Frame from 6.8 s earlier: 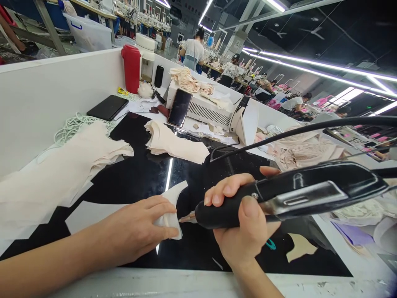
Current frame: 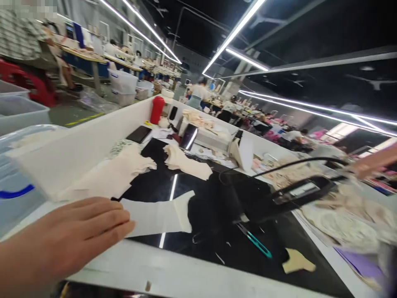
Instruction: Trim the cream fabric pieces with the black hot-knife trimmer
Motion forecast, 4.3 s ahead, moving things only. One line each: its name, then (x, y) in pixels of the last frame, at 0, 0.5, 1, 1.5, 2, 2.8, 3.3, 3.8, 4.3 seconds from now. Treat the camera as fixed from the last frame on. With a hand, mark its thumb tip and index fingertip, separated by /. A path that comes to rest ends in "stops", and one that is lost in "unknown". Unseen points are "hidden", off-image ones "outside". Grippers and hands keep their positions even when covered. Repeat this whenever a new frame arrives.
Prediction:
black hot-knife trimmer: (288, 197) (288, 197) (283, 183) (251, 177) (249, 184) (239, 175) (236, 176) (239, 176) (245, 181)
cream fabric piece: (155, 216) (157, 211) (156, 210) (156, 210) (153, 211) (151, 211) (151, 211) (151, 210) (153, 230)
left hand: (100, 225)/(134, 230) (164, 217)/(174, 227) (173, 218)/(185, 227) (178, 221)/(186, 229) (182, 228)/(188, 237) (177, 230)/(187, 237) (177, 231)/(189, 237) (178, 229)/(188, 237) (182, 217)/(186, 226)

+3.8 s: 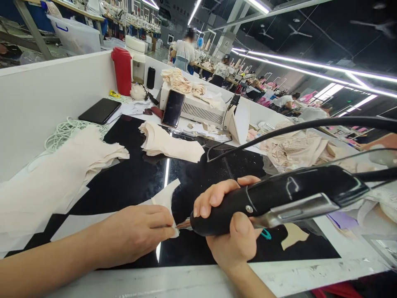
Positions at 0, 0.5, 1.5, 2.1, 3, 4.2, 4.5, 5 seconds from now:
black hot-knife trimmer: hidden hidden (267, 180) (256, 176) (264, 188) (245, 173) (238, 170) (258, 170)
cream fabric piece: (123, 219) (128, 246) (129, 251) (129, 251) (144, 259) (162, 259) (162, 259) (160, 263)
left hand: (163, 233)/(177, 239) (168, 217)/(174, 224) (165, 222)/(176, 225) (164, 222)/(176, 224) (167, 217)/(166, 225) (158, 219)/(170, 225) (158, 221)/(170, 224) (156, 220)/(163, 225)
right hand: (236, 209)/(243, 185) (246, 224)/(248, 190) (246, 192)/(249, 172) (233, 184)/(239, 169) (233, 199)/(239, 177) (225, 186)/(229, 167) (219, 179)/(226, 163) (225, 178)/(231, 162)

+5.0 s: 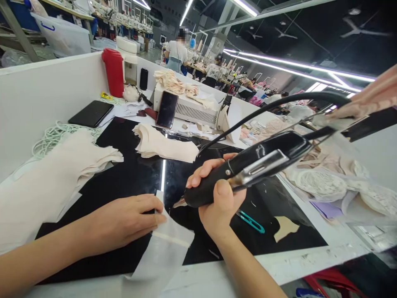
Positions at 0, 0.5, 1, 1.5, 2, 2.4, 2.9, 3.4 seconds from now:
black hot-knife trimmer: (245, 169) (299, 171) outside stops
cream fabric piece: (158, 265) (148, 264) (146, 267) (158, 253) (155, 266) (148, 265) (141, 271) (134, 280)
teal thread snips: (249, 220) (242, 214) (239, 210) (249, 210) (234, 224) (207, 248) (180, 243) (175, 244)
left hand: (153, 223)/(160, 226) (172, 222)/(171, 223) (170, 218)/(166, 224) (194, 228)/(172, 221) (195, 230)/(175, 224) (183, 239)/(174, 239) (175, 242)/(172, 247) (167, 242)/(166, 251)
right hand: (217, 177)/(224, 162) (248, 172)/(236, 170) (240, 213)/(238, 198) (251, 212)/(248, 218) unknown

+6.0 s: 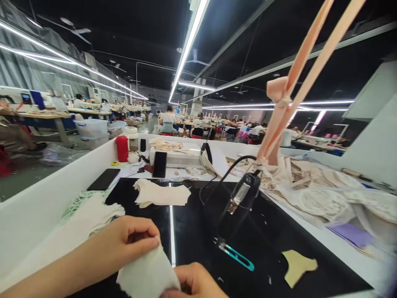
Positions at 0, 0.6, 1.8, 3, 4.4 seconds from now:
cream fabric piece: (148, 273) (161, 172) (160, 194) stops
cream fabric piece: hidden hidden hidden (27, 270) (126, 269)
left hand: (163, 241)/(153, 254) (150, 174)/(150, 179) (151, 204)/(156, 191) (99, 200)/(103, 198) (144, 232)/(148, 224)
right hand: outside (179, 181)/(176, 180) (171, 206)/(167, 199) (168, 242)/(161, 246) (137, 277)/(144, 254)

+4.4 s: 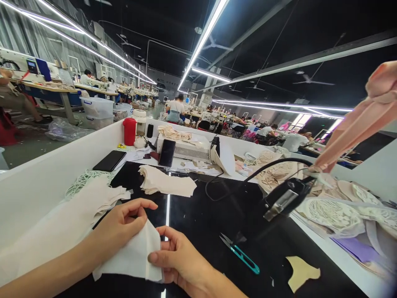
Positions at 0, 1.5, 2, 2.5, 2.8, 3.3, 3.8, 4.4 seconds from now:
black hot-knife trimmer: (280, 204) (280, 204) (276, 208) (238, 194) (223, 186) (208, 187) (203, 184) (212, 186)
cream fabric piece: (131, 252) (146, 256) (148, 254) (145, 252) (144, 251) (147, 262) stops
left hand: (151, 219)/(155, 211) (153, 257)/(163, 259) (161, 269)/(172, 274) unknown
right hand: (145, 265)/(149, 239) (196, 282)/(189, 271) (261, 219)/(268, 202) (223, 195)/(243, 182) (208, 189)/(223, 183) (208, 191)/(220, 184) stops

